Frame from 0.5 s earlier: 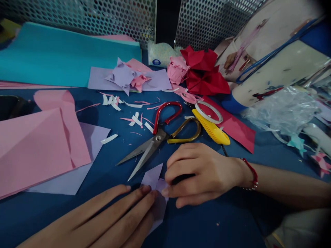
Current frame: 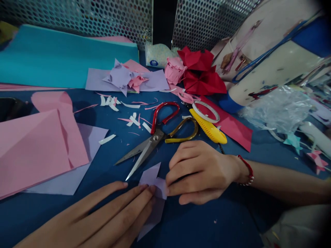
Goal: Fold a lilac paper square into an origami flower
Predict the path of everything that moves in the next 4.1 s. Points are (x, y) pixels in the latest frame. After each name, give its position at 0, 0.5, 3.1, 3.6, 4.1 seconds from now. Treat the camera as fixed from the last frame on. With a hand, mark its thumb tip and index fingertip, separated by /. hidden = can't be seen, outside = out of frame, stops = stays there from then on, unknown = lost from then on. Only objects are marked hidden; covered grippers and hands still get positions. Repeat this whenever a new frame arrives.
folded lilac origami paper: (155, 194) (154, 193) (155, 191) (163, 201) (162, 216)
right hand: (171, 206)/(167, 195) (169, 204)/(168, 195) (170, 185)/(157, 175) (159, 185)/(152, 174) (161, 197)/(152, 177)

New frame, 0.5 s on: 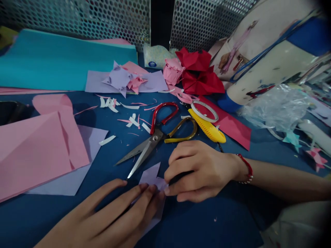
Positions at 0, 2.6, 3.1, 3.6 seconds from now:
folded lilac origami paper: (155, 193) (155, 191) (163, 201) (163, 215)
right hand: (169, 203)/(168, 194) (169, 184)/(156, 174) (159, 184)/(152, 173) (161, 196)/(152, 176)

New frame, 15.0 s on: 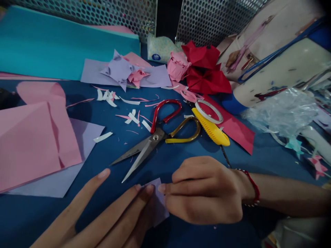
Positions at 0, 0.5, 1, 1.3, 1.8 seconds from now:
right hand: (161, 216)/(156, 203) (169, 224)/(164, 214) (168, 232)/(163, 215) (165, 240)/(172, 221) (168, 242)/(168, 221)

